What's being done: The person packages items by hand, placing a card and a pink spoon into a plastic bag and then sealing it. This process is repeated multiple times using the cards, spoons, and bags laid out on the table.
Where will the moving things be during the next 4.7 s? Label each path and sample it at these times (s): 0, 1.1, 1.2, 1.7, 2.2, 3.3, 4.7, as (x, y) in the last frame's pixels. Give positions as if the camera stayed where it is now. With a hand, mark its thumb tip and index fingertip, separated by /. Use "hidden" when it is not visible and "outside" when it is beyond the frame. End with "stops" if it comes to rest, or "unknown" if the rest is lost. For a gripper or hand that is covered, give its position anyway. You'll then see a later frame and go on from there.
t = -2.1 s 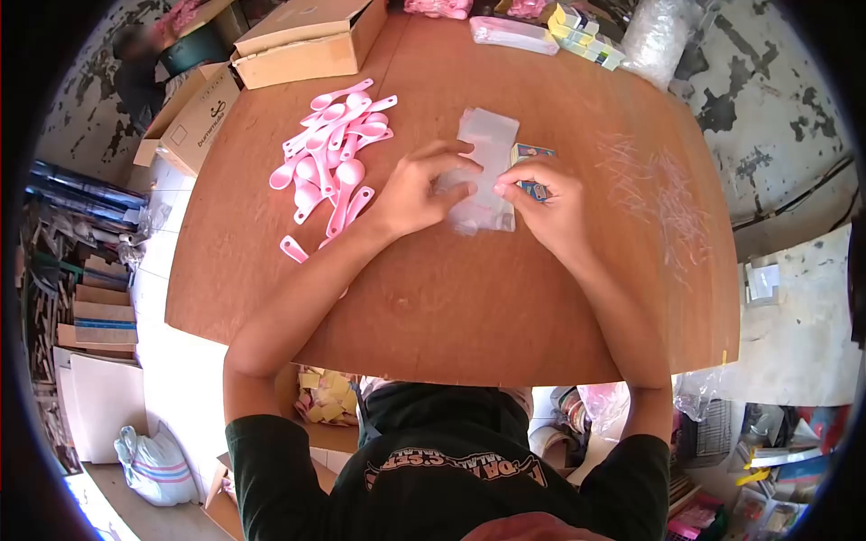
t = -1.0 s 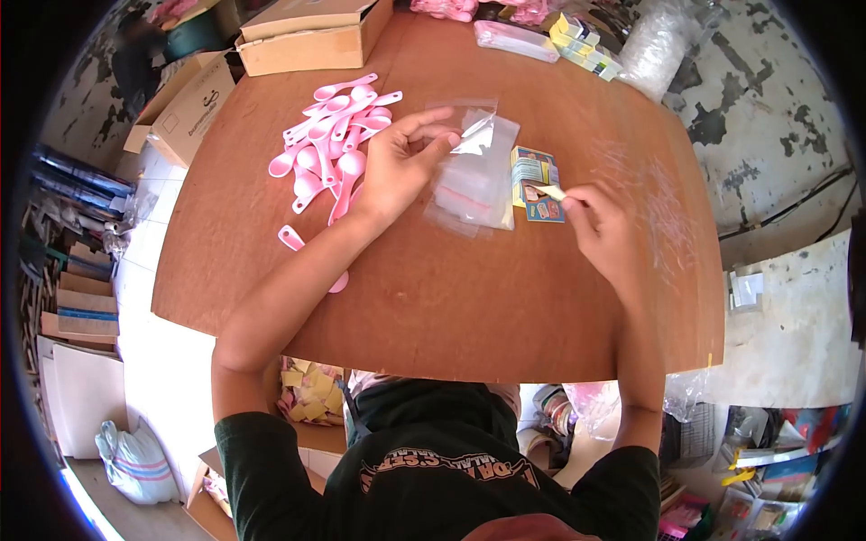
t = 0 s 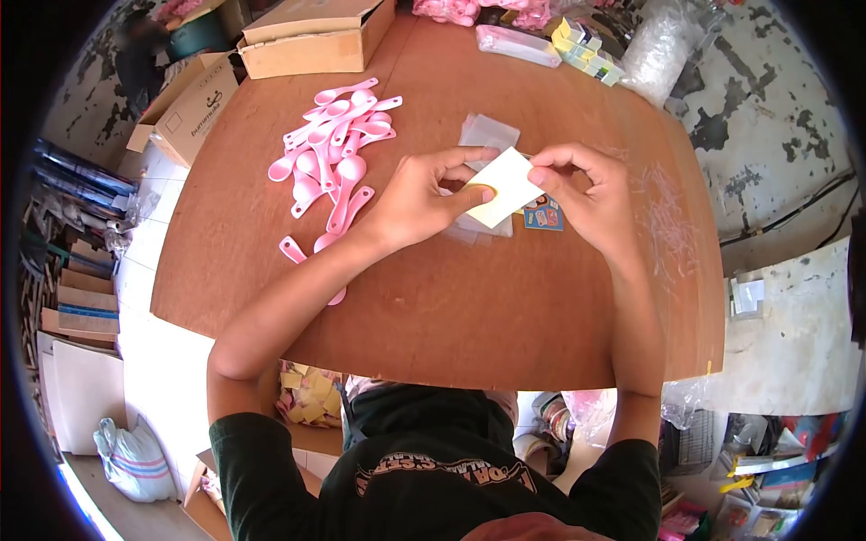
clear plastic bag: (474, 216) (467, 183) (447, 160) (421, 150) (447, 206) (455, 251) (466, 245)
printed card with yellow back: (501, 188) (466, 192) (448, 167) (419, 161) (445, 216) (455, 254) (461, 250)
pink plastic spoon: (298, 256) (298, 256) (298, 256) (348, 288) (459, 261) (540, 170) (512, 184)
left hand: (488, 194)/(490, 153) (481, 174)/(483, 143) (461, 146)/(457, 114) (432, 136)/(428, 97) (462, 199)/(462, 159) (471, 244)/(481, 193) (468, 232)/(470, 181)
right hand: (536, 169)/(535, 160) (538, 181)/(541, 165) (461, 244)/(453, 228) (379, 318)/(377, 308) (468, 295)/(470, 283) (559, 158)/(557, 143) (521, 176)/(545, 135)

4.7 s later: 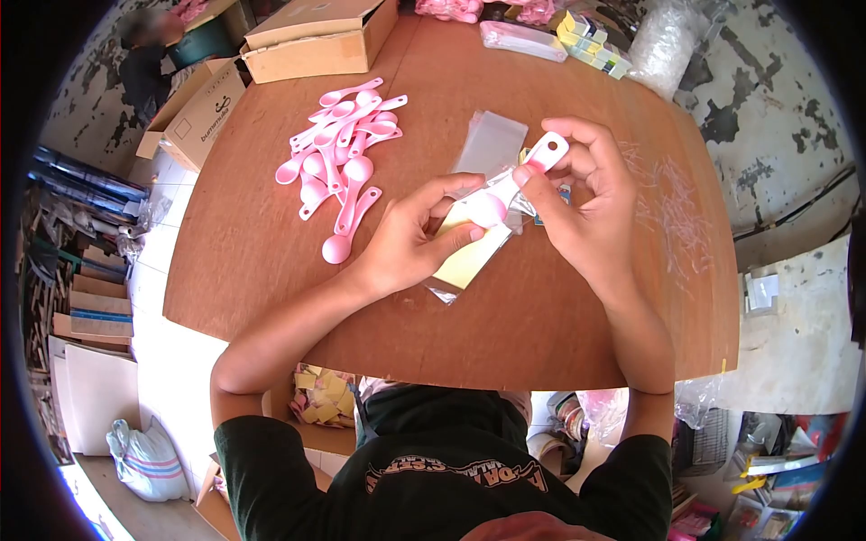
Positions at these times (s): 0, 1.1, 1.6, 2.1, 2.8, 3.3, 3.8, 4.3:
clear plastic bag: (474, 243) (473, 243) (474, 239) (472, 239) (470, 245) (524, 181) (474, 264) (491, 297)
printed card with yellow back: (468, 249) (462, 256) (465, 257) (465, 258) (460, 264) (523, 199) (463, 290) (472, 313)
pink plastic spoon: (517, 180) (506, 187) (500, 193) (507, 194) (488, 221) (509, 184) (461, 258) hidden
left hand: (475, 231)/(476, 178) (480, 239)/(480, 176) (479, 238)/(479, 175) (479, 242)/(482, 180) (476, 236)/(474, 161) (470, 218)/(459, 142) (476, 235)/(493, 210) (475, 270)/(497, 249)
right hand: (526, 172)/(549, 129) (518, 178)/(534, 136) (509, 187)/(523, 140) (520, 180)/(540, 142) (512, 185)/(511, 174) (552, 164)/(544, 149) (498, 210)/(492, 193) (516, 244)/(530, 236)

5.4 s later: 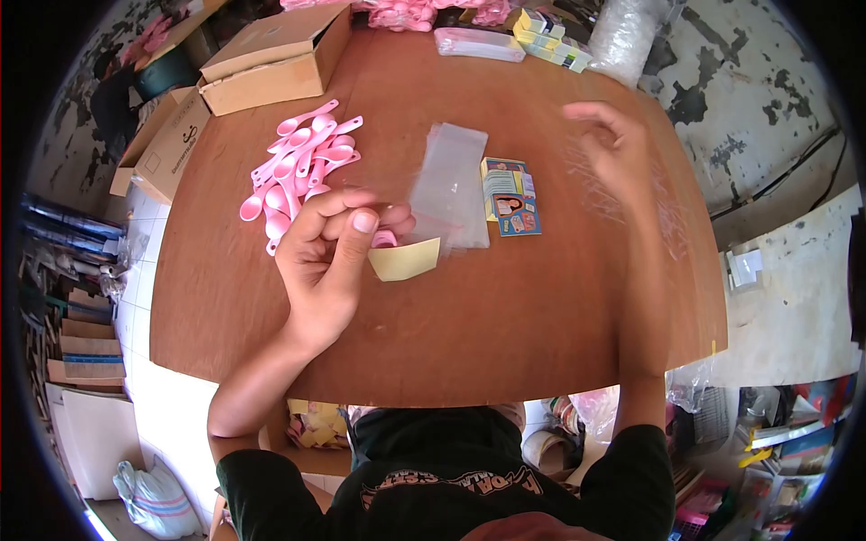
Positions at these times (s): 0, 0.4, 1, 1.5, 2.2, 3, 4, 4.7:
clear plastic bag: (399, 241) (384, 215) (414, 241) (432, 256) (438, 272) (405, 294) hidden hidden
printed card with yellow back: (405, 258) (383, 240) (419, 262) (434, 271) (438, 282) (399, 305) hidden hidden
pink plastic spoon: (384, 239) (383, 209) (394, 227) (415, 222) (426, 226) (402, 249) hidden hidden
clear plastic bag: hidden hidden hidden hidden hidden (458, 186) (452, 205) (441, 215)
left hand: (364, 219)/(370, 194) (368, 231)/(344, 173) (411, 236)/(403, 187) (395, 216)/(414, 201) (382, 226)/(408, 224) (377, 294)/(387, 249) (416, 228)/(435, 207) (428, 219)/(434, 214)
right hand: (576, 136)/(566, 111) (402, 190)/(399, 171) (445, 210)/(438, 183) (457, 212)/(449, 202) (475, 221)/(459, 224) (483, 255)/(481, 206) (461, 215)/(462, 218) (533, 238)/(525, 206)

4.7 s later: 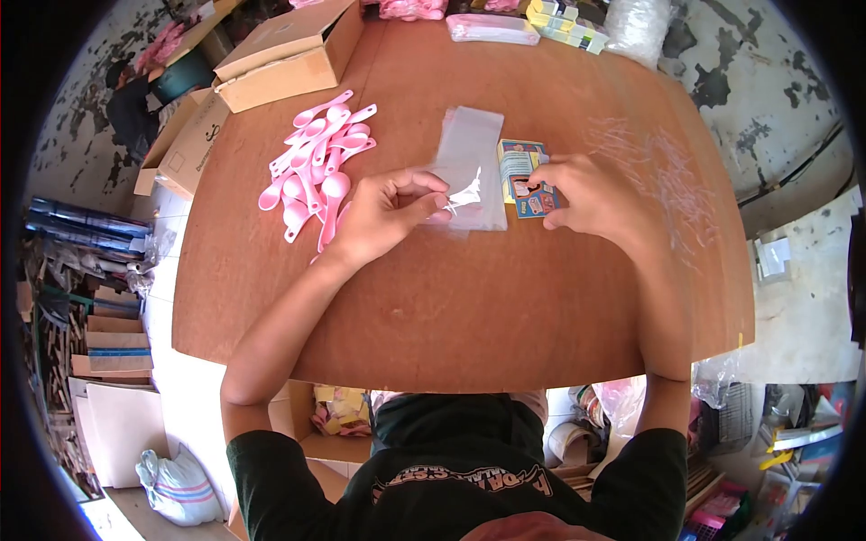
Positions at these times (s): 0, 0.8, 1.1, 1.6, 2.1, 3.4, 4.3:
clear plastic bag: (453, 196) (442, 190) (458, 217) (454, 228) (468, 229) (429, 265) (437, 260)
printed card with yellow back: (534, 196) (540, 181) (503, 150) (476, 199) (458, 237) (416, 301) (423, 290)
pink plastic spoon: (332, 207) (332, 207) (332, 207) (332, 207) (332, 207) (476, 118) (468, 166)
left hand: (440, 201)/(447, 195) (431, 189)/(432, 165) (455, 222)/(460, 193) (461, 215)/(470, 181) (497, 187)/(510, 171) (455, 273)/(465, 241) (446, 235)/(457, 219)
right hand: (551, 219)/(542, 186) (563, 190)/(564, 183) (551, 140)/(543, 133) (514, 175)/(509, 164) (507, 220)/(491, 211) (476, 101)/(478, 84) (475, 136)/(486, 98)

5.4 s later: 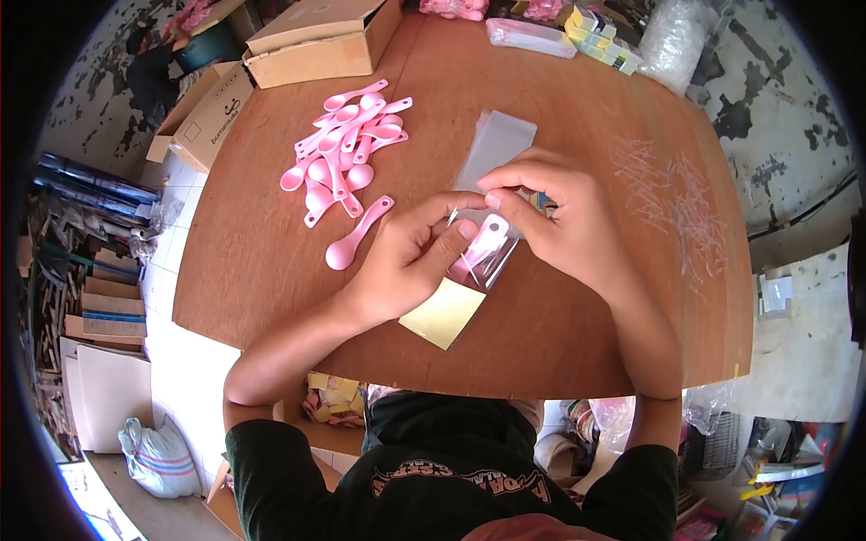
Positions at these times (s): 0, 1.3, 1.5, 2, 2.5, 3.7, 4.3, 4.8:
clear plastic bag: (463, 270) (461, 242) (467, 238) (480, 250) (524, 234) (504, 281) (499, 288) (498, 292)
printed card with yellow back: (442, 311) (443, 295) (450, 288) (463, 286) (516, 257) (503, 302) (497, 305) (497, 309)
pink plastic spoon: (476, 250) (475, 247) (479, 244) (492, 246) (528, 246) (507, 257) (503, 260) (503, 264)
left hand: (473, 226)/(489, 214) (454, 212)/(464, 183) (457, 212)/(465, 185) (471, 232)/(466, 177) (501, 280)/(492, 192) (474, 235)/(483, 232) (472, 244)/(484, 238) (465, 247)/(480, 247)
right hand: (494, 196)/(493, 184) (676, 171)/(673, 161) (694, 148)/(694, 131) (499, 231)/(495, 201) (552, 195)/(554, 194) (528, 243)/(518, 233) (531, 250)/(518, 251) (532, 253)/(520, 253)

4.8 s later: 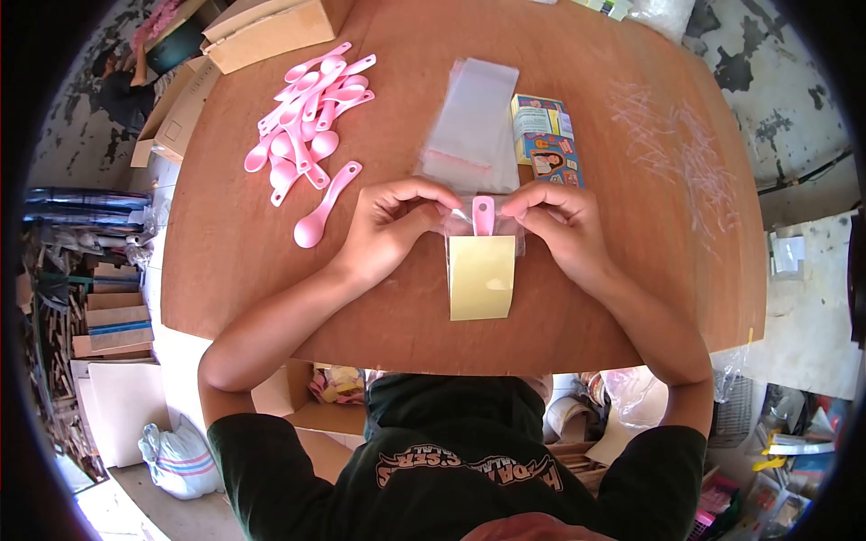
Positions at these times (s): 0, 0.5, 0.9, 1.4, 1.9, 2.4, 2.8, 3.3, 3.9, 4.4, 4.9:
clear plastic bag: (482, 257) (473, 253) (465, 245) (309, 426) hidden hidden hidden hidden hidden hidden hidden
printed card with yellow back: (482, 277) (472, 272) (462, 267) (312, 426) hidden hidden hidden hidden hidden hidden hidden
pink plastic spoon: (483, 225) (476, 215) (476, 207) hidden hidden hidden hidden hidden hidden hidden hidden
clear plastic bag: hidden hidden hidden (476, 126) (476, 126) (469, 112) (465, 133) (453, 155) (453, 152) (461, 144) (501, 230)
printed card with yellow back: (553, 164) (553, 164) (553, 164) (553, 164) (553, 164) (553, 164) (552, 164) (549, 165) (547, 166) (600, 160) (548, 187)
left hand: (439, 207)/(456, 206) (457, 211)/(451, 205) (454, 227)/(455, 181) (284, 448)/(289, 410) outside (434, 212)/(429, 215) (413, 153)/(425, 100) (458, 159)/(457, 145) (444, 139)/(445, 132) (454, 145)/(461, 123) (497, 217)/(509, 187)
right hand: (520, 209)/(505, 210) (498, 232)/(499, 211) (501, 231)/(500, 195) (525, 215)/(518, 179) (512, 220)/(506, 206) (462, 182)/(471, 176) (486, 155)/(489, 158) (494, 166)/(493, 154) (566, 198)/(565, 174) (640, 182)/(643, 173) (599, 190)/(594, 184)

